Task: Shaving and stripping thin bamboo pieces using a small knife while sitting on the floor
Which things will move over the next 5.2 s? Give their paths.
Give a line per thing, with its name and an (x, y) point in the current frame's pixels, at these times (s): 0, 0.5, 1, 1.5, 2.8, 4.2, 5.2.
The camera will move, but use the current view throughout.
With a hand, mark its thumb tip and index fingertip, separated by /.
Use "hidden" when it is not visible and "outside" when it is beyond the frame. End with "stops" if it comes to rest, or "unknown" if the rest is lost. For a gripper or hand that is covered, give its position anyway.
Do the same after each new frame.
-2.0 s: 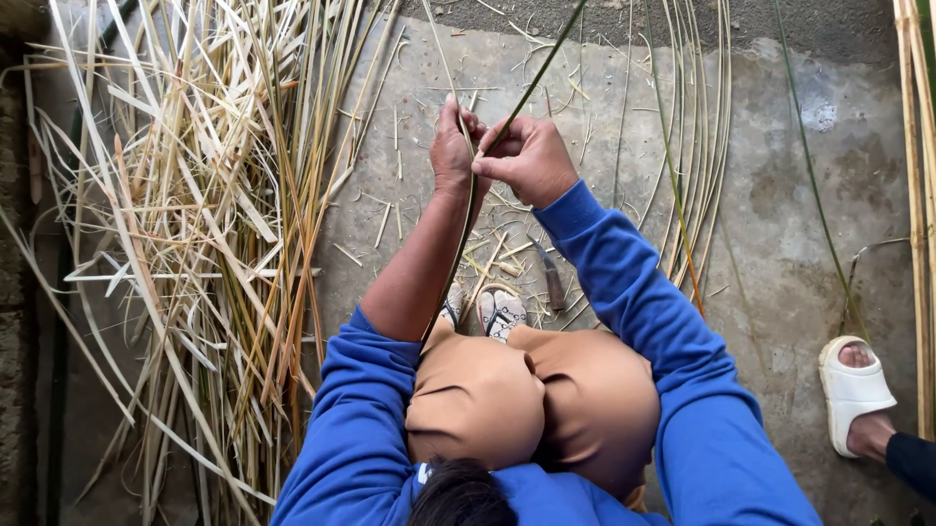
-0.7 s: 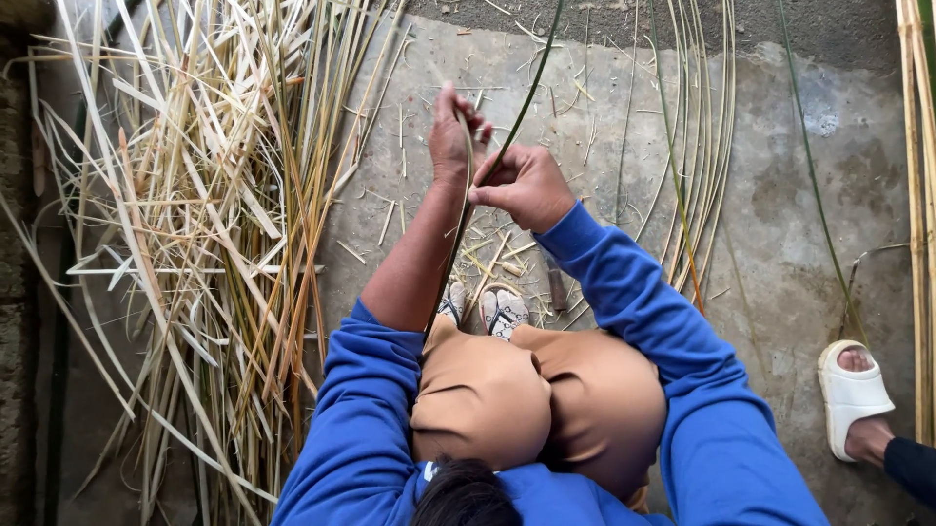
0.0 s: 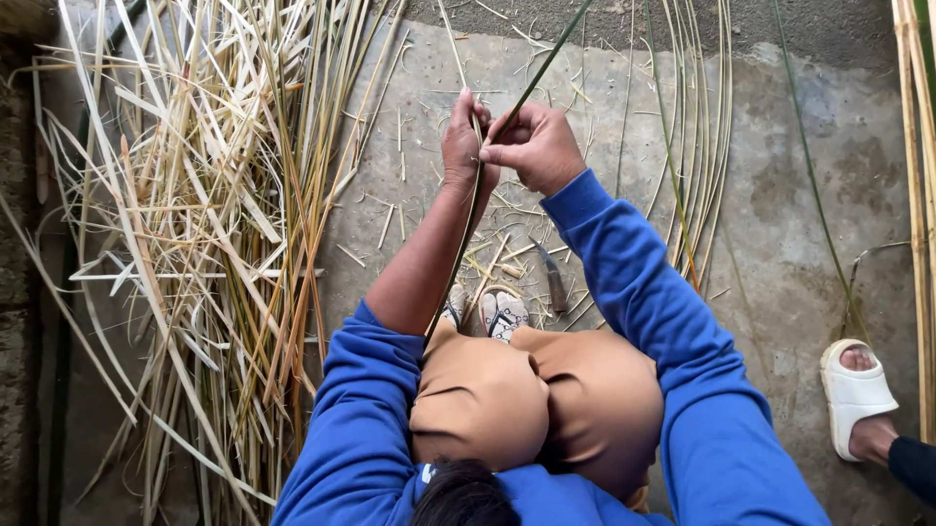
long pale bamboo strip with orange end: (464, 88) (498, 102) (464, 83) (493, 102) (458, 91) (487, 86) (484, 91)
left hand: (462, 94)/(472, 108) (485, 102)/(499, 131) (463, 90)/(474, 112) (483, 106)/(493, 141) (459, 94)/(470, 117) (481, 93)/(493, 119) (480, 94)/(491, 116)
right hand: (486, 157)/(492, 134) (489, 151)/(500, 130) (484, 152)/(499, 129) (487, 154)/(499, 134) (484, 166)/(497, 142) (494, 143)/(505, 123) (497, 141)/(511, 122)

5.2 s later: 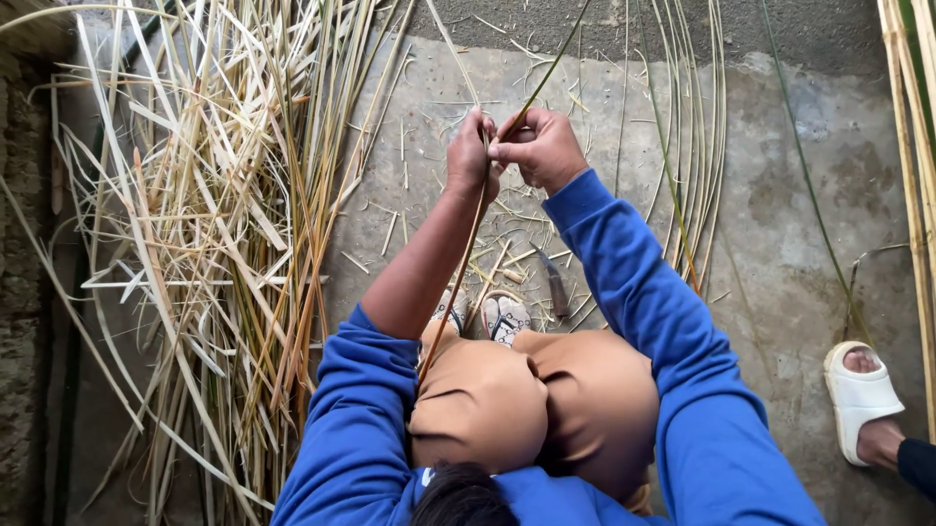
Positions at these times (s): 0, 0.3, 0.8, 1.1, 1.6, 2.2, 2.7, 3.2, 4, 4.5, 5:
long green bamboo strip with orange end: (513, 124) (513, 131) (502, 156) (514, 126) (509, 149) (510, 133) (520, 136) (507, 143) (501, 135) (500, 137) (500, 149)
long pale bamboo strip with orange end: (477, 102) (464, 99) (450, 83) (470, 97) (436, 97) (466, 103) (463, 103) (466, 97) (466, 89) (461, 110) (451, 143)
left hand: (473, 105)/(485, 126) (468, 104)/(479, 123) (455, 90)/(470, 113) (470, 100)/(486, 123) (438, 99)/(456, 113) (469, 113)/(478, 129) (465, 111)/(477, 127) (464, 103)/(478, 126) (464, 98)/(482, 119) (456, 120)/(472, 140) (449, 149)/(466, 164)
right hand: (491, 150)/(503, 131) (487, 154)/(504, 134) (479, 180)/(492, 160) (485, 150)/(503, 127) (481, 182)/(498, 157) (490, 159)/(504, 138) (502, 157)/(514, 143) (492, 166)/(502, 153) (486, 166)/(491, 152) (477, 160)/(485, 148) (487, 163)/(490, 159)

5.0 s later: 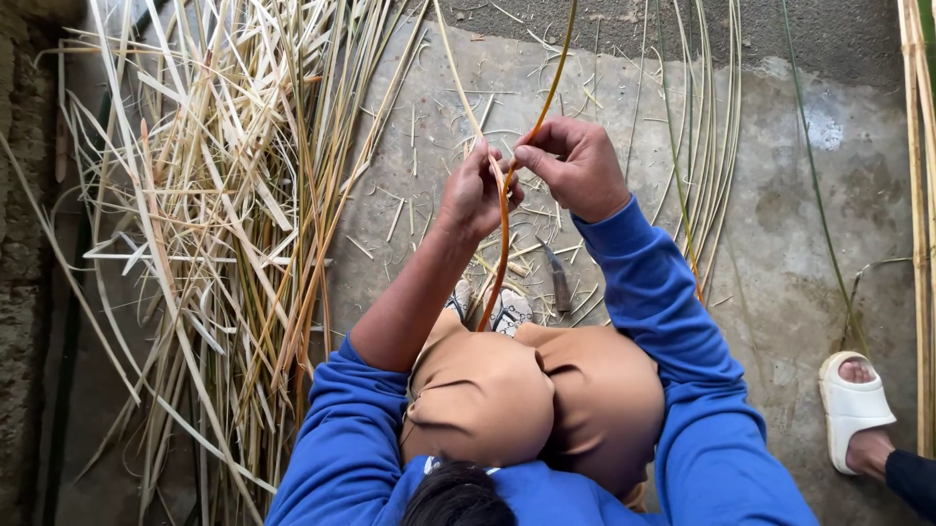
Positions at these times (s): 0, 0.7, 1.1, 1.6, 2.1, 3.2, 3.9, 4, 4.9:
small knife with dark wooden handle: (559, 278) (559, 278) (559, 278) (559, 278) (559, 278) (559, 278) (559, 278) (559, 278) (574, 263)
long green bamboo strip with orange end: (528, 140) (548, 160) (562, 179) (582, 215) (609, 250) (654, 221) (685, 205) (690, 207) hidden
long pale bamboo strip with orange end: (477, 131) (432, 184) (423, 192) (418, 201) (409, 208) (381, 137) (373, 173) stops
thin pale yellow-green bamboo strip: (484, 117) (484, 117) (484, 117) (484, 117) (484, 117) (484, 117) (484, 117) (484, 117) (424, 222)
left hand: (475, 138)/(491, 153) (453, 212)/(463, 218) (446, 228)/(455, 234) (443, 242)/(452, 246) (443, 256)/(450, 259) (375, 244)/(382, 245) (341, 282)/(335, 268) (378, 291)/(376, 279) (405, 301)/(398, 295)
right hand: (517, 153)/(519, 149) (528, 165)/(531, 161) (540, 198)/(543, 191) (555, 244)/(559, 230) (574, 286)/(577, 275) (634, 272)/(629, 272) (653, 281)/(659, 276) (621, 278)/(623, 274) (563, 276)/(567, 272)

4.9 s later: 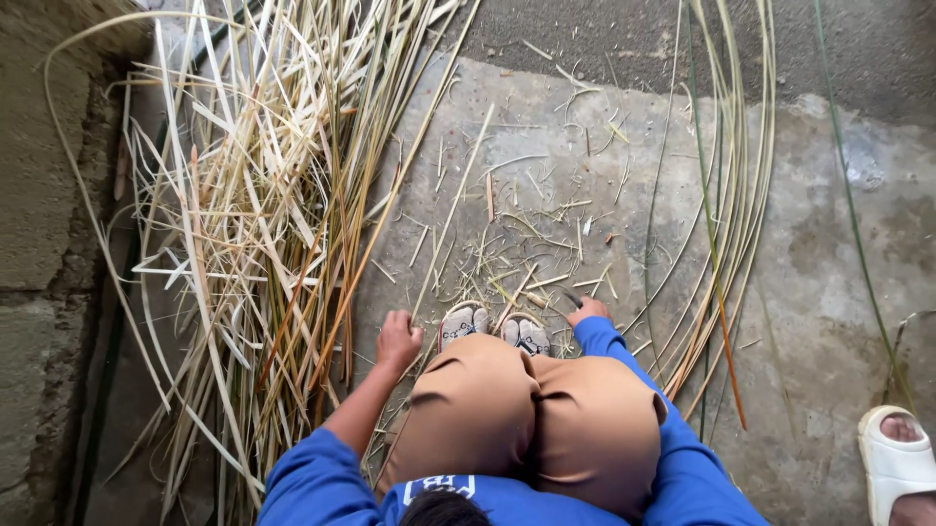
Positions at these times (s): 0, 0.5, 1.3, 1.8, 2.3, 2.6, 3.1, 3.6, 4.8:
small knife with dark wooden handle: (578, 304) (593, 325) (566, 312) (619, 207) (521, 276) (460, 335) (449, 314) (451, 314) (462, 323)
thin pale yellow-green bamboo strip: (434, 260) (468, 493) outside (456, 355) (452, 345) (388, 421) (415, 329) (421, 319) (433, 324)
left hand: (417, 332)/(411, 326) (427, 406)/(432, 394) (354, 516)/outside unknown
right hand: (575, 312)/(579, 308) (592, 217)/(574, 213) (542, 195)/(539, 198) (600, 130)/(598, 136) (502, 205)/(507, 197) (462, 265)/(467, 259) (494, 237)/(484, 239) (487, 254)/(474, 237) (496, 261)/(484, 252)

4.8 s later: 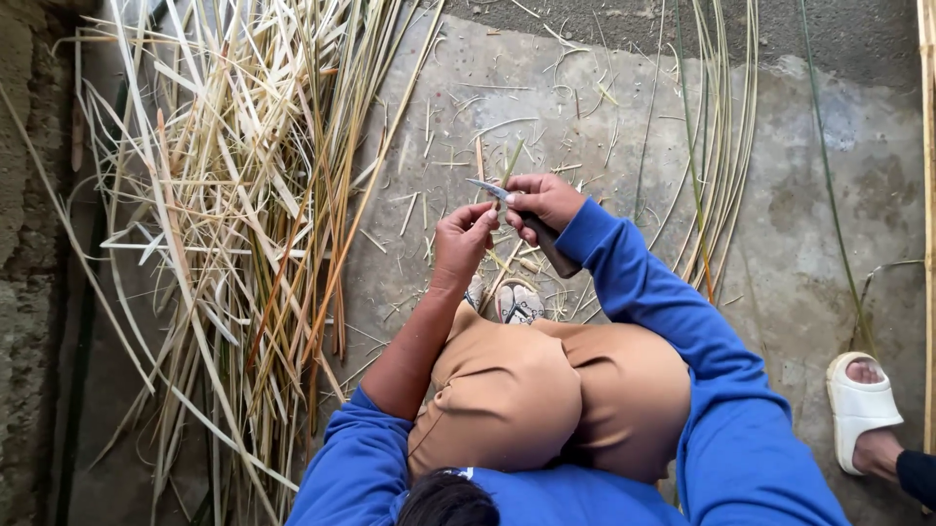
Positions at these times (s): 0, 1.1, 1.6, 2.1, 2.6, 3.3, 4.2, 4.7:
small knife with dark wooden handle: (531, 226) (569, 197) (533, 233) (545, 208) (533, 233) (571, 187) (579, 181) (537, 230)
right hand: (511, 199)/(498, 190) (554, 164)/(549, 152) (510, 211)/(493, 197) (525, 183)/(516, 172) (509, 214)/(493, 208) (557, 158)/(549, 147) (569, 149)/(564, 136) (514, 212)/(496, 196)

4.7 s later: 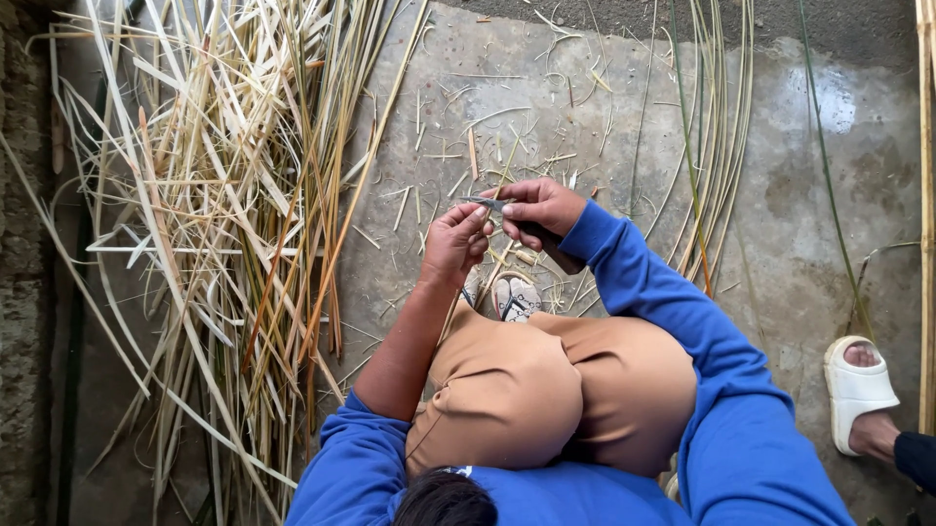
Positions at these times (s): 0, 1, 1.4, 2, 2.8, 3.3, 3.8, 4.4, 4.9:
small knife with dark wooden handle: (531, 228) (549, 211) (593, 167) (535, 218) (545, 221) (546, 208) (554, 208) (556, 225) (562, 231)
thin pale yellow-green bamboo strip: (471, 251) (477, 256) (481, 260) (478, 242) (478, 237) (479, 239) (478, 244) (501, 249) (502, 253)
left hand: (478, 209)/(479, 207) (487, 219)/(491, 218) (486, 231)/(489, 230) (482, 215)/(487, 210) (481, 220)/(483, 213) (486, 226)/(488, 218) (481, 233)/(484, 227) (506, 196)/(509, 197) (507, 207)/(507, 207)
right hand: (507, 210)/(488, 194) (524, 189)/(519, 185) (575, 137)/(567, 134) (518, 195)/(505, 181) (528, 189)/(515, 172) (529, 179)/(524, 172) (538, 176)/(526, 155) (539, 207)/(513, 179) (539, 214)/(508, 187)

